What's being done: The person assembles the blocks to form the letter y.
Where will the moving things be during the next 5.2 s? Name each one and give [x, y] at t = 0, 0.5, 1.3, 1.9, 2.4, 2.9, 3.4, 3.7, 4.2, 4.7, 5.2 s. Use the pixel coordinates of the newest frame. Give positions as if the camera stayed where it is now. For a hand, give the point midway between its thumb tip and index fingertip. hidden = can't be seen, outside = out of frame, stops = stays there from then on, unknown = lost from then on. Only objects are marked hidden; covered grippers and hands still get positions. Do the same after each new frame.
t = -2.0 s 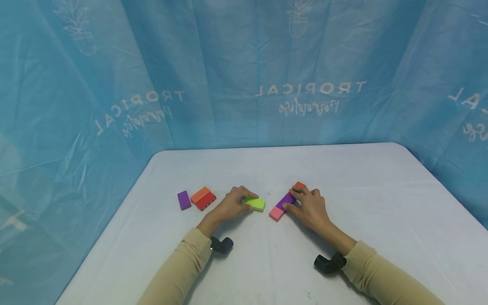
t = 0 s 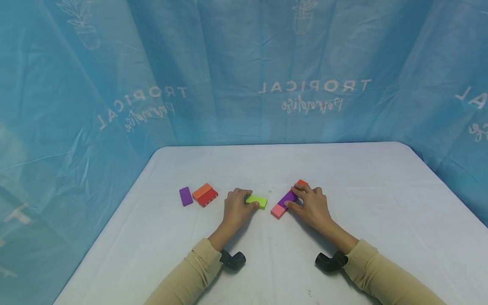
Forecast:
lime green block: [257, 202] [260, 199] [265, 200] stops
left hand: [251, 197] [253, 195] [259, 196] [261, 196] [259, 194] [242, 194] [220, 193] [208, 196] [202, 197] stops

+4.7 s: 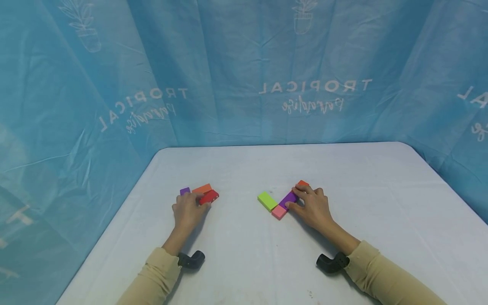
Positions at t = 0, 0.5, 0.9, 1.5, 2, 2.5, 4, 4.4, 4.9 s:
red block: [209, 197] [211, 197] [220, 192] [234, 187] [241, 188] [247, 189] [250, 192] stops
left hand: [202, 199] [204, 199] [213, 193] [226, 186] [234, 186] [240, 187] stops

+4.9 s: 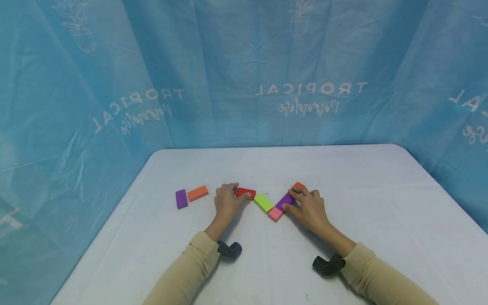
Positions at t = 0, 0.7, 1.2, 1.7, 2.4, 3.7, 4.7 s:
left hand: [239, 190] [241, 188] [245, 187] [247, 187] [247, 187] [208, 184] [192, 191]

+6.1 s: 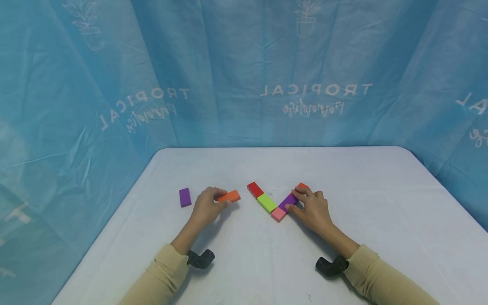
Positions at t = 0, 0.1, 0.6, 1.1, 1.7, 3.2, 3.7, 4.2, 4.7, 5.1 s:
orange block: [230, 197] [233, 201] [251, 215] [259, 222] [261, 224] [260, 225] [263, 225] [265, 224] stops
left hand: [223, 197] [227, 201] [245, 215] [253, 222] [256, 225] [252, 226] [256, 227] [258, 227] stops

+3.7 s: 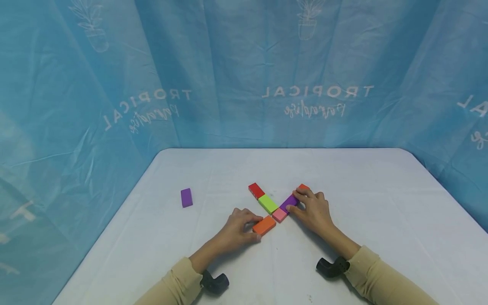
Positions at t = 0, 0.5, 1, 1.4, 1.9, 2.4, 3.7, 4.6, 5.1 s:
left hand: [257, 228] [259, 227] [261, 227] [261, 227] [257, 223] [231, 202] [180, 189] [182, 193] [184, 194]

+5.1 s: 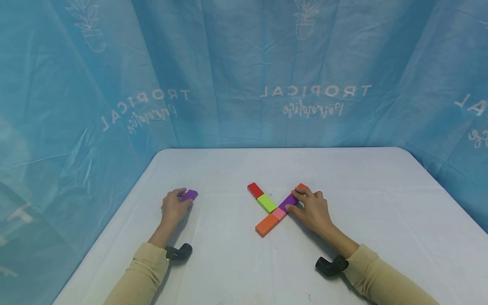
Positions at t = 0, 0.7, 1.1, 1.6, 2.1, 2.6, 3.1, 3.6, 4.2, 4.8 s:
purple block: [189, 196] [190, 197] [190, 197] [199, 200] [212, 210] [225, 221] [236, 230] [244, 237] stops
left hand: [183, 194] [184, 195] [186, 196] [196, 198] [209, 209] [223, 220] [234, 229] [243, 235] [246, 237] [240, 239]

